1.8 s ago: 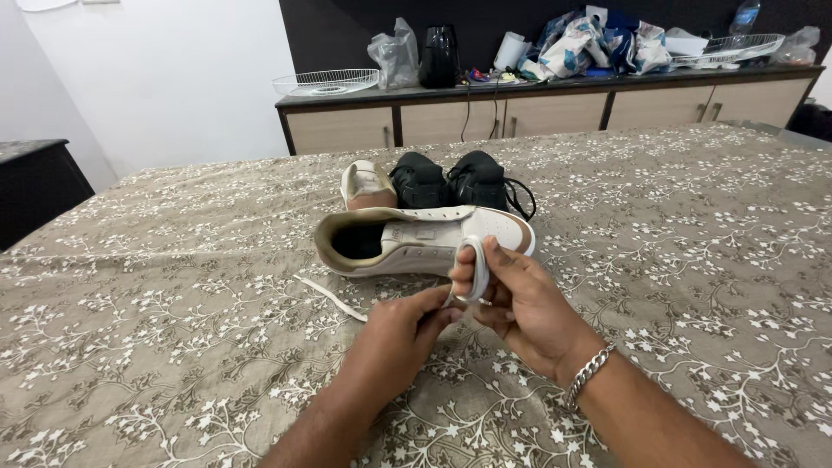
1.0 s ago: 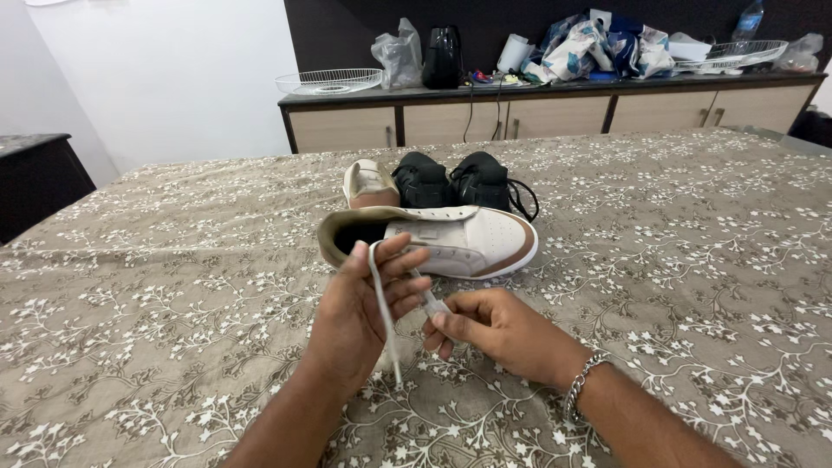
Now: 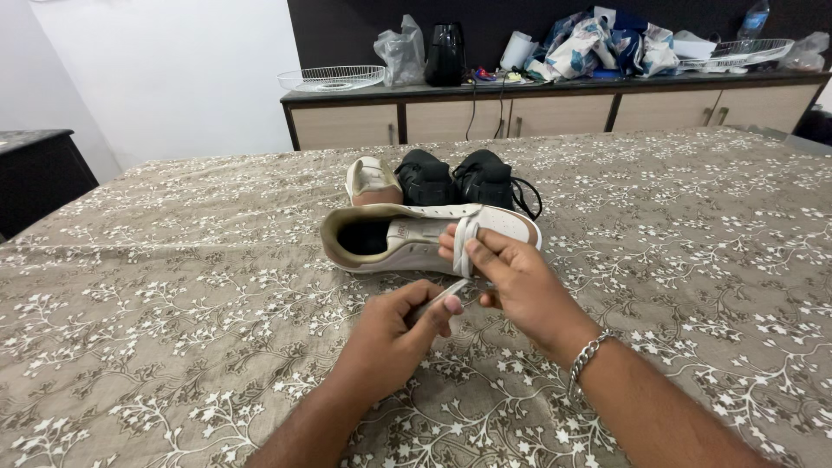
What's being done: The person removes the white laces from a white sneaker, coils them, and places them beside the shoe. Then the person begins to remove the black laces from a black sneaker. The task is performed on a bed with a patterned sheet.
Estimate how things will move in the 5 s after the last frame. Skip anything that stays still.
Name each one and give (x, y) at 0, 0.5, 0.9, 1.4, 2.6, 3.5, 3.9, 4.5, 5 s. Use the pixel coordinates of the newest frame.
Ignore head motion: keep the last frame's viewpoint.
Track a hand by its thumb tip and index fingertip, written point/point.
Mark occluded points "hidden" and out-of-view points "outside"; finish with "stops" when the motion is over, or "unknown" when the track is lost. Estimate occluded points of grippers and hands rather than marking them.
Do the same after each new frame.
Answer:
white shoelace: (464, 250) (424, 289) (444, 284) (453, 276) (460, 273) (464, 265) (467, 259) (464, 260) (468, 265)
left hand: (450, 303)/(450, 319) (411, 269)/(412, 284) (414, 273)/(419, 261) (434, 282)/(439, 266) (455, 306)/(456, 290) (465, 301)/(443, 257) (464, 304)/(464, 288) (458, 280)/(455, 245) (463, 285)/(468, 281)
right hand: (472, 246)/(447, 240) (423, 306)/(412, 314) (464, 262)/(457, 290) (483, 252)/(478, 273) (483, 263)/(477, 292) (489, 246)/(489, 276) (490, 244)/(489, 273) (493, 244)/(491, 272) (476, 256)/(467, 273)

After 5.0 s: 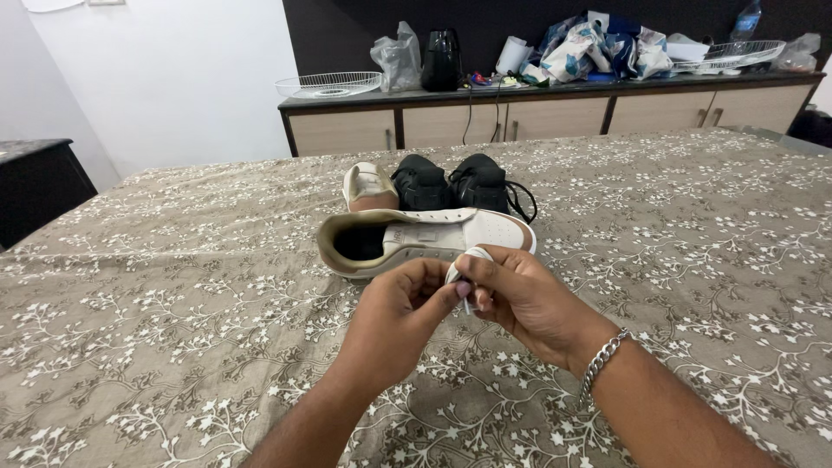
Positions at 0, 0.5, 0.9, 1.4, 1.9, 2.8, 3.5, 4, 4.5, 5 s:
white shoelace: (464, 269) (468, 273) (453, 282) (454, 301) (465, 291) (467, 293) (480, 290) (506, 274) stops
white sneaker with brown trim: (425, 239) (425, 239) (425, 239) (425, 239) (426, 243) (361, 147) (289, 228) (287, 257) (278, 223) (278, 223)
left hand: (460, 289)/(464, 285) (457, 288)/(457, 291) (452, 283)/(453, 281) (451, 295)/(418, 285) (325, 279)/(363, 234) (320, 257)/(292, 211) (292, 287)/(257, 265) (321, 235)/(272, 208) (428, 228)/(413, 162) (447, 228)/(426, 189)
right hand: (472, 260)/(463, 276) (456, 262)/(464, 255) (498, 237)/(455, 255) (487, 274)/(447, 286) (494, 254)/(460, 276) (472, 265)/(454, 278) (484, 261)/(469, 274) (513, 247)/(494, 261) (504, 243)/(491, 256) (511, 242)/(499, 255)

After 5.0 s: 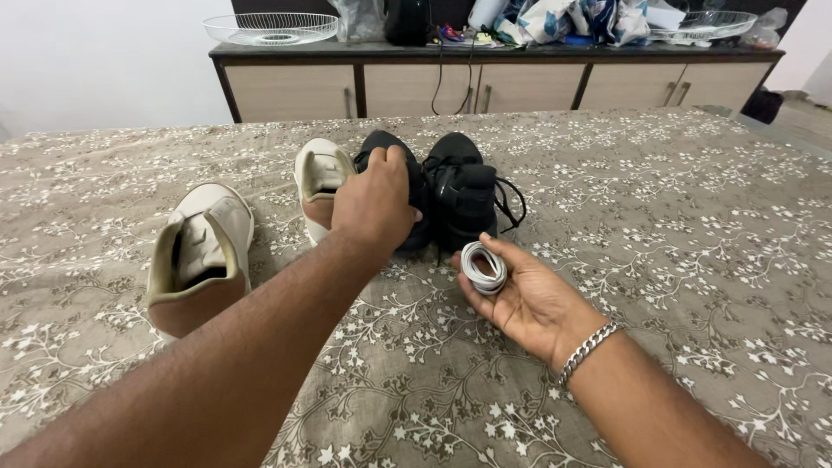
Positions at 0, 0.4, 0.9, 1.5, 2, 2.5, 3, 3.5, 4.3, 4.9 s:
white shoelace: (482, 268) (480, 263) (601, 258) (602, 248) (580, 262) (580, 245) (568, 250) (567, 254) (525, 252) (449, 259)
white sneaker with brown trim: (204, 257) (204, 257) (204, 257) (210, 267) (235, 158) (401, 159) (407, 199) (401, 204) (401, 204) (401, 194)
black sneaker: (400, 186) (396, 111) (420, 314) (404, 364) stops
black shoelace: hidden (440, 117) (371, 311) (363, 346) stops
left hand: (418, 218)/(394, 173) (405, 144)/(374, 89) (284, 327)/(298, 290) (218, 335)/(211, 265) (232, 213)/(221, 159) (391, 198)/(383, 151) (399, 234)/(396, 189) (306, 330)/(325, 262) (218, 353)/(278, 276) (396, 237)/(394, 190)
right hand: (489, 238)/(475, 251) (488, 233)/(468, 250) (615, 226)/(586, 234) (625, 221)/(589, 230) (601, 238)/(563, 247) (605, 223)/(567, 227) (593, 228)/(555, 236) (588, 224)/(552, 236) (542, 219)/(505, 238) (458, 223)/(434, 246)

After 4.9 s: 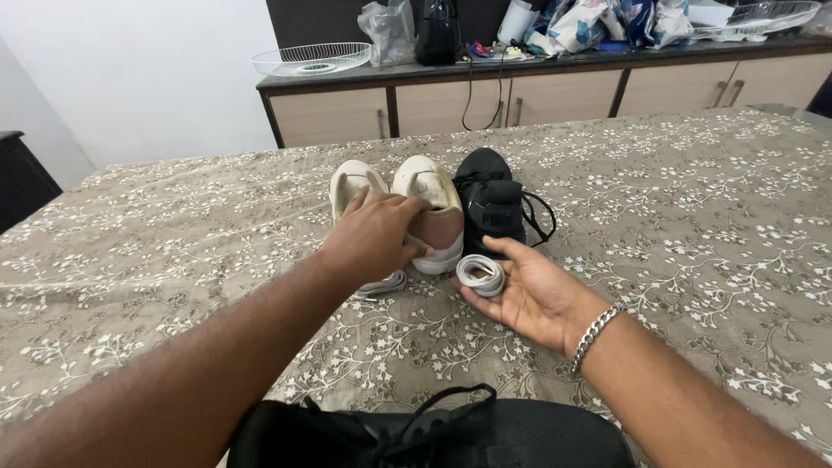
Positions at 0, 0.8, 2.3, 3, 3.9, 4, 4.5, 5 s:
white shoelace: (480, 274) (444, 269) (432, 274) (431, 269) hidden hidden hidden hidden
black sneaker: (429, 437) (429, 437) (429, 437) (437, 441) (432, 263) (432, 256) stops
black shoelace: (413, 429) (413, 429) (413, 429) (385, 437) (387, 270) (390, 267) (387, 267) (382, 266)
left hand: (427, 253)/(424, 207) (411, 182)/(385, 152) (324, 296)/(337, 270) outside/(316, 363) (352, 305)/(332, 228) (351, 298)/(331, 227) (347, 299)/(326, 230) (340, 300)/(307, 231)
right hand: (488, 238)/(465, 261) (433, 234)/(434, 245) (450, 288)/(442, 260) (588, 416)/(534, 331) (511, 285)/(511, 220) (513, 280)/(517, 218) (508, 269)/(512, 229) (503, 283)/(519, 244)

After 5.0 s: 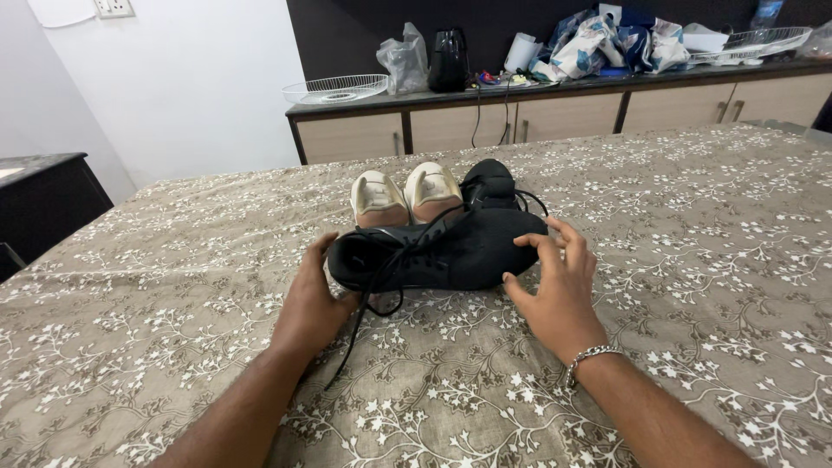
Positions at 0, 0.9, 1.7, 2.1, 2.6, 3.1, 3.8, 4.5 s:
black shoelace: (397, 259) (404, 270) (408, 260) (405, 272) (406, 268) (413, 265) (390, 287) (393, 274)
left hand: (358, 297)/(330, 234) (410, 324)/(405, 331) (401, 269)/(414, 282) (397, 269)/(412, 283) (394, 278)/(411, 289) (409, 287)/(407, 283) (375, 292)/(354, 233) (397, 281)/(351, 237)
right hand: (508, 281)/(522, 244) (424, 295)/(415, 310) (406, 342)/(406, 334) (427, 311)/(443, 253) (429, 300)/(444, 253) (424, 290)/(429, 282) (388, 342)/(410, 337) (377, 345)/(385, 344)

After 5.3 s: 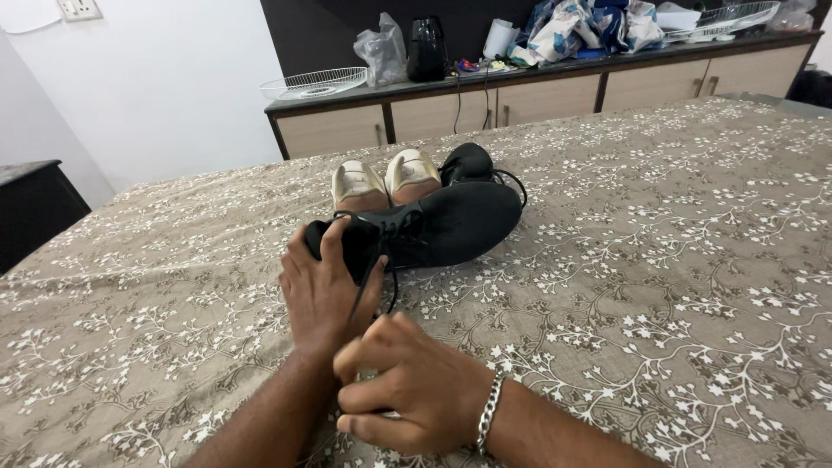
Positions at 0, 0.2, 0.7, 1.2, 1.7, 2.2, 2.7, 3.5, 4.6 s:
black shoelace: (387, 260) (387, 246) (398, 251) (386, 248) (379, 277) (388, 279) (397, 272) (423, 247) (516, 246)
left hand: (383, 263)/(340, 219) (380, 264)/(334, 220) (382, 274)/(341, 223) (378, 271)/(354, 219) (386, 263)/(351, 220) (381, 265)/(347, 222) (367, 256)/(355, 255) (503, 328)/(482, 275) (424, 258)/(394, 207)
right hand: (348, 429)/(361, 420) (395, 302)/(365, 305) (399, 280)/(424, 265) (344, 340)/(360, 333) (363, 398)/(394, 388) (383, 380)/(446, 382) (503, 235)/(518, 242) (470, 208)/(448, 245) (601, 130)/(590, 160)

